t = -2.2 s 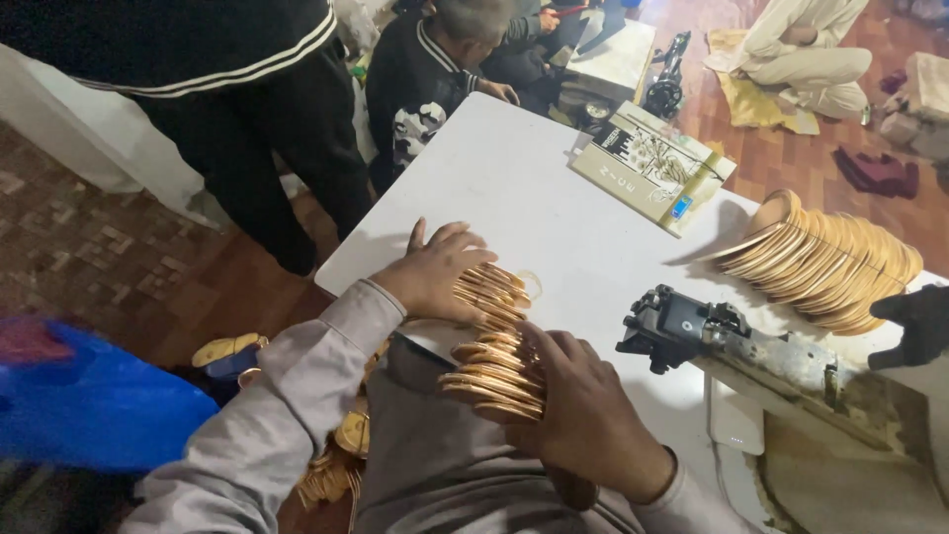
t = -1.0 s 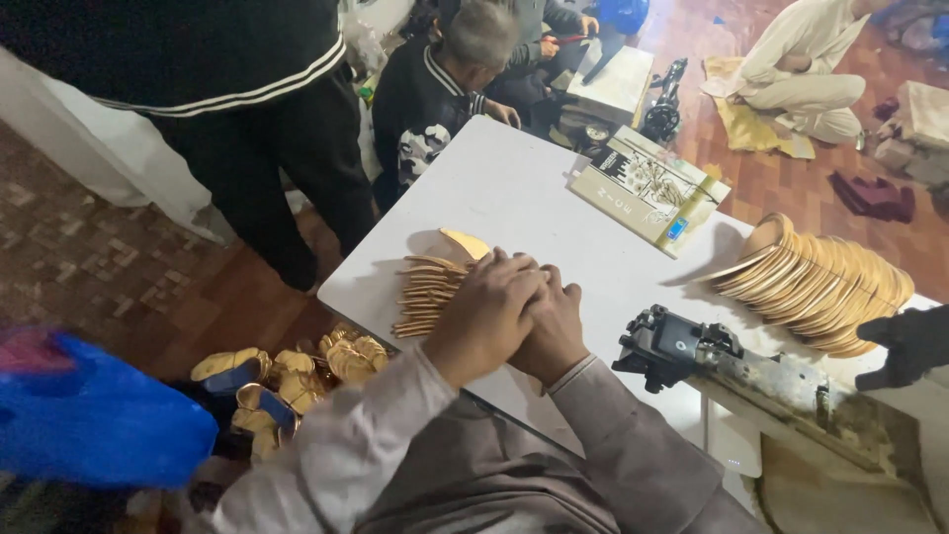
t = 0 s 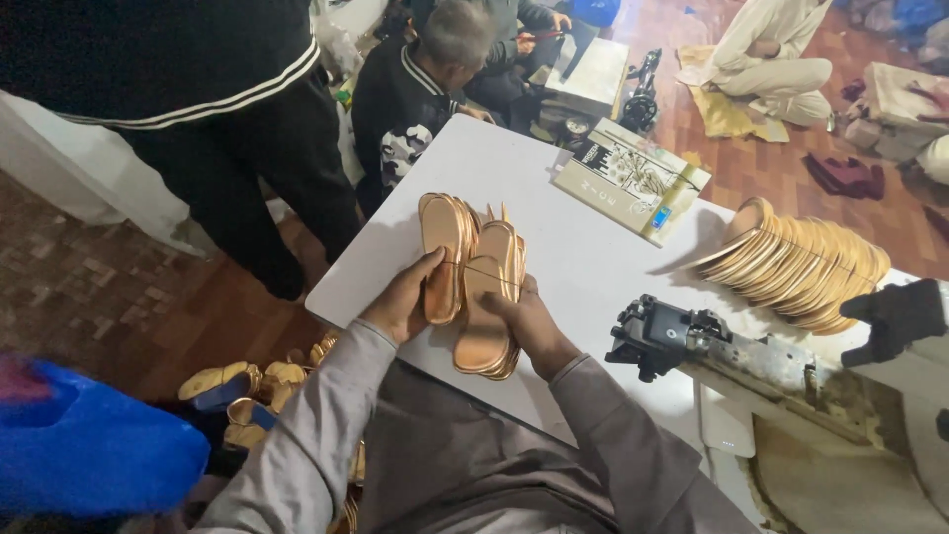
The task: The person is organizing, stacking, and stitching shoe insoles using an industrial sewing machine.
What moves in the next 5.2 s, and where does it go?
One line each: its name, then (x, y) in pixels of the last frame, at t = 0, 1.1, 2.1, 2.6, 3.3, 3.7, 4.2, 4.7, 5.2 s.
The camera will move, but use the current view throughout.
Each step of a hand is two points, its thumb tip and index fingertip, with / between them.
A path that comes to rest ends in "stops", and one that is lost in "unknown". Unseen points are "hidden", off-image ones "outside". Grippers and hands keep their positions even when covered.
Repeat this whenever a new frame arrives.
bundle of shiny gold insoles: (472, 282) (484, 303) (463, 306) (436, 306) (432, 323) (431, 321) (423, 322) (454, 303) (476, 309)
left hand: (442, 246)/(460, 253) (473, 266)/(447, 233) (463, 358)/(430, 235) (455, 366)/(428, 256) (414, 298)/(414, 317) (422, 296)/(420, 320) (398, 274)/(401, 290) (443, 399)/(393, 262) (458, 365)/(425, 250)
right hand: (458, 288)/(495, 276) (490, 321)/(484, 289) (480, 349)/(511, 305) (410, 366)/(429, 263) (403, 374)/(413, 282) (406, 373)/(411, 288) (401, 365)/(396, 283) (425, 359)/(487, 286) (457, 361)/(514, 251)

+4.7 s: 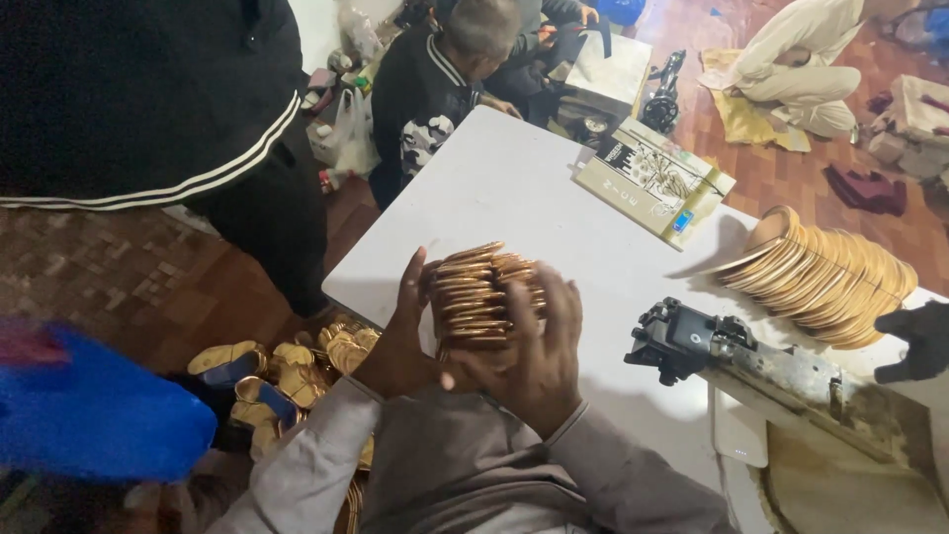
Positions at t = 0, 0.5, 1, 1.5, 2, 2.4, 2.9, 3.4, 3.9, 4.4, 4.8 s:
bundle of shiny gold insoles: (482, 297) (502, 305) (481, 297) (289, 413) (194, 489) (260, 478) hidden hidden hidden hidden hidden
stack of yellow white-edged insoles: (821, 279) (821, 279) (821, 279) (821, 279) (821, 279) (821, 279) (821, 279) (821, 279) (775, 252) (685, 255) (536, 228)
thin black elastic band: hidden hidden hidden hidden hidden hidden hidden (765, 224) (757, 247) (647, 263) (504, 229)
left hand: (466, 392)/(422, 252) (483, 359)/(456, 242) (469, 339)/(445, 254) (242, 417)/(274, 416) (159, 495)/(98, 505) (240, 470)/(182, 468) (353, 306)/(356, 300) (680, 243)/(656, 199) (693, 276)/(685, 218) (585, 307)/(562, 255) (419, 284)/(400, 232)
right hand: (452, 351)/(520, 282) (481, 356)/(545, 249) (455, 344)/(479, 281) (505, 346)/(496, 349) (499, 372)/(494, 372) (502, 376)/(495, 375) (544, 387)/(534, 385) (609, 434)/(599, 421) (662, 327)/(722, 315) (672, 302)/(684, 292) (526, 312)/(550, 263)

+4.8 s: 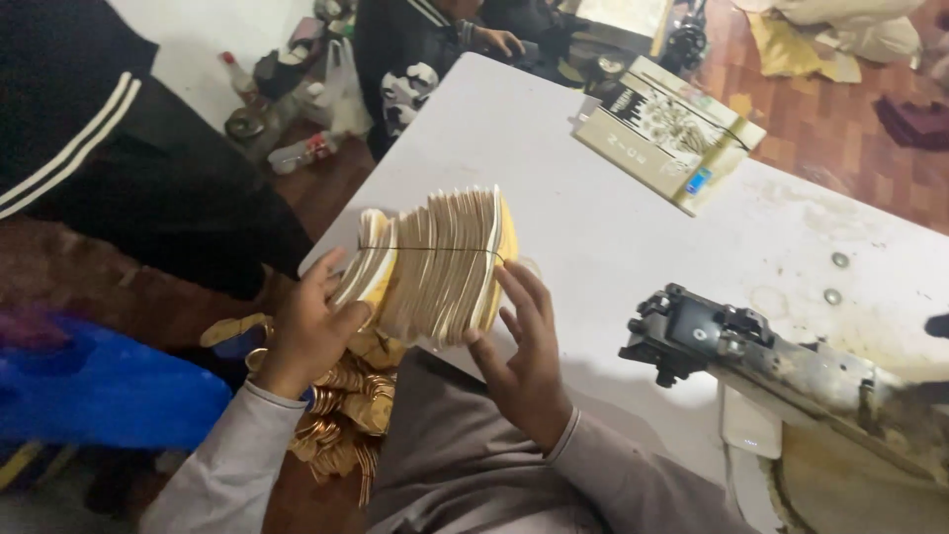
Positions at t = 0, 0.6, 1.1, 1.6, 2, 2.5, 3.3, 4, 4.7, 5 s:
stack of yellow white-edged insoles: (433, 267) (404, 286) (492, 325) (496, 316) (511, 313) (516, 297) (501, 293) (503, 260) (499, 266) (514, 271)
thin black elastic band: (433, 249) (408, 265) (535, 338) hidden hidden hidden hidden hidden (544, 304) (537, 308)
left hand: (368, 305)/(346, 249) (373, 238)/(441, 243) (452, 266)/(430, 270) (468, 257)/(425, 204) (495, 279)/(470, 221) (481, 272)/(470, 226) (407, 225)/(338, 182) (458, 266)/(421, 192) (436, 237)/(397, 216) (461, 246)/(447, 240)
right hand: (471, 332)/(495, 276) (422, 330)/(454, 258) (439, 396)/(439, 391) (525, 403)/(525, 397) (565, 391)/(552, 392) (513, 372)/(517, 379) (546, 384)/(545, 382) (528, 324)/(526, 306) (540, 326)/(559, 313) (534, 366)/(546, 318)

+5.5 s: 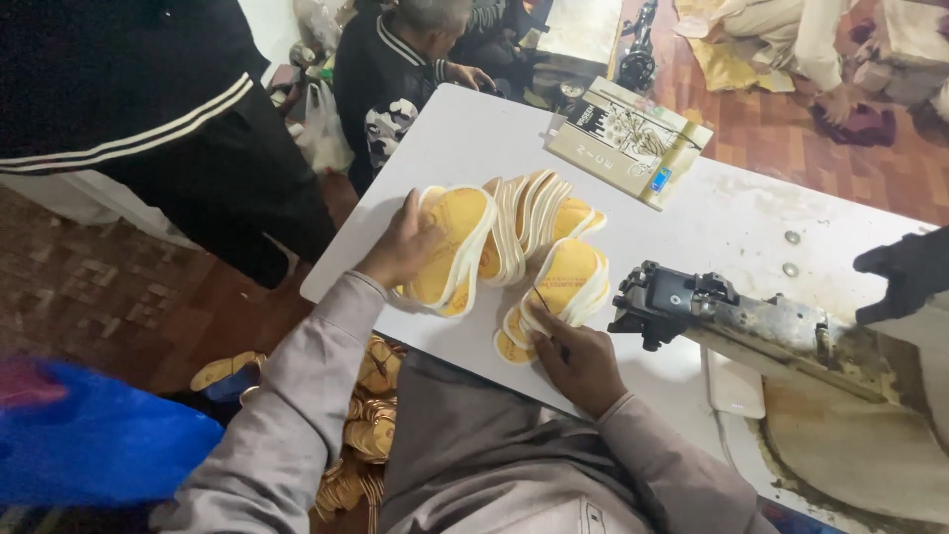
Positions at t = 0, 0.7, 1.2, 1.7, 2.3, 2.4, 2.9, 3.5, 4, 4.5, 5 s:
stack of yellow white-edged insoles: (504, 246) (489, 242) (489, 245) (498, 234) (494, 224) stops
yellow insole with gold face: hidden hidden hidden (566, 266) (568, 221) (582, 216) (726, 299) (723, 311) (728, 330) (713, 383) (684, 347)
left hand: (443, 224)/(414, 187) (568, 305)/(521, 239) (581, 290)/(530, 243) (586, 289)/(538, 231) (595, 261)/(546, 191) (611, 257)/(561, 174) (677, 363)/(676, 244) (740, 319)/(723, 292) (719, 345)/(717, 299) (710, 391)/(704, 348) (678, 374)/(674, 322)
right hand: (537, 337)/(529, 304) (512, 416)/(487, 405) outside (668, 442)/(599, 407) unknown

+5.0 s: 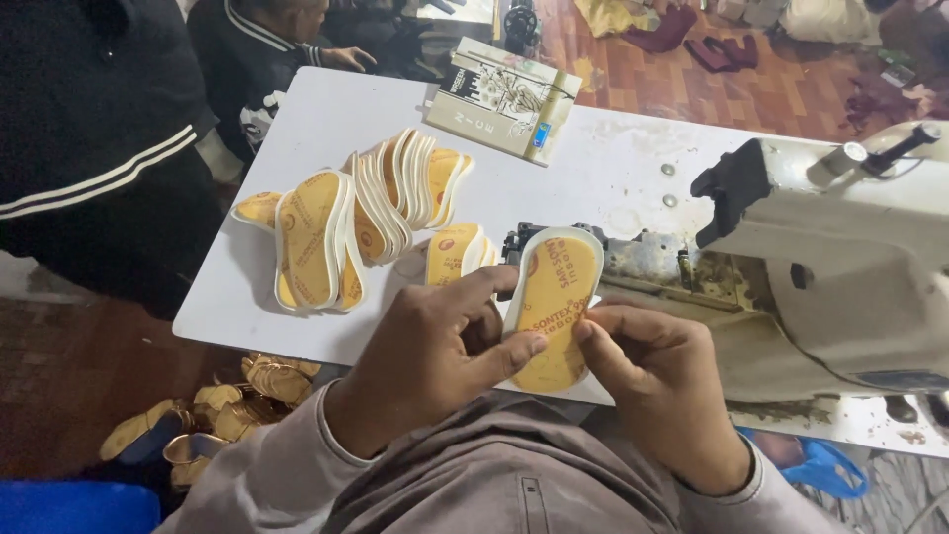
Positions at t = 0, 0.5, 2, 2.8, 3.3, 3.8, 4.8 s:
yellow insole with gold face: (553, 309) (548, 253) (532, 212) (538, 239) (535, 264) (547, 275) (506, 226)
left hand: (542, 339)/(534, 286) (546, 238)/(522, 212) (530, 199)/(499, 215) (557, 223)/(555, 202) (558, 235)/(531, 238) (547, 250)/(511, 272) (522, 226)/(514, 229)
right hand: (582, 326)/(566, 327) (756, 216)/(845, 89) (792, 138)/(714, 185) (811, 146)/(770, 230) (803, 149)/(769, 222) (798, 213)/(802, 160) (818, 169)/(784, 195)

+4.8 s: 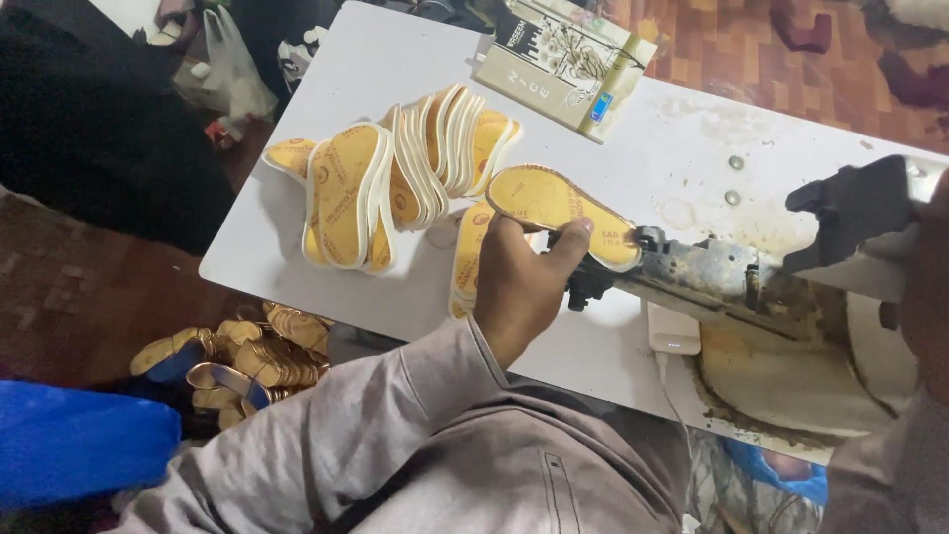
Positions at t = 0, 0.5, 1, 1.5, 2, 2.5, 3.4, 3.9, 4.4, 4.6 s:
yellow insole with gold face: (564, 214) (610, 242) (597, 257) (614, 283) (568, 168) (541, 268) (565, 301) hidden hidden hidden
yellow insole with red logo: hidden hidden hidden hidden hidden hidden (468, 235) (447, 200) (508, 294) (551, 320)
left hand: (584, 218)/(571, 218) (623, 228)/(616, 206) (630, 235)/(598, 240) (623, 287)/(569, 261) (564, 163)/(561, 177) (515, 321)/(462, 222) (489, 242)/(463, 224) (473, 236)/(424, 173) (498, 304)/(514, 267) (535, 325)/(542, 301)
right hand: (937, 189)/(880, 212) outside/(917, 161) (925, 196)/(900, 195) (915, 221)/(897, 205) outside/(906, 236) (608, 339)/(645, 305) (589, 364)/(593, 351) (498, 327)/(509, 283) (507, 352)/(501, 333) (601, 335)/(538, 325)

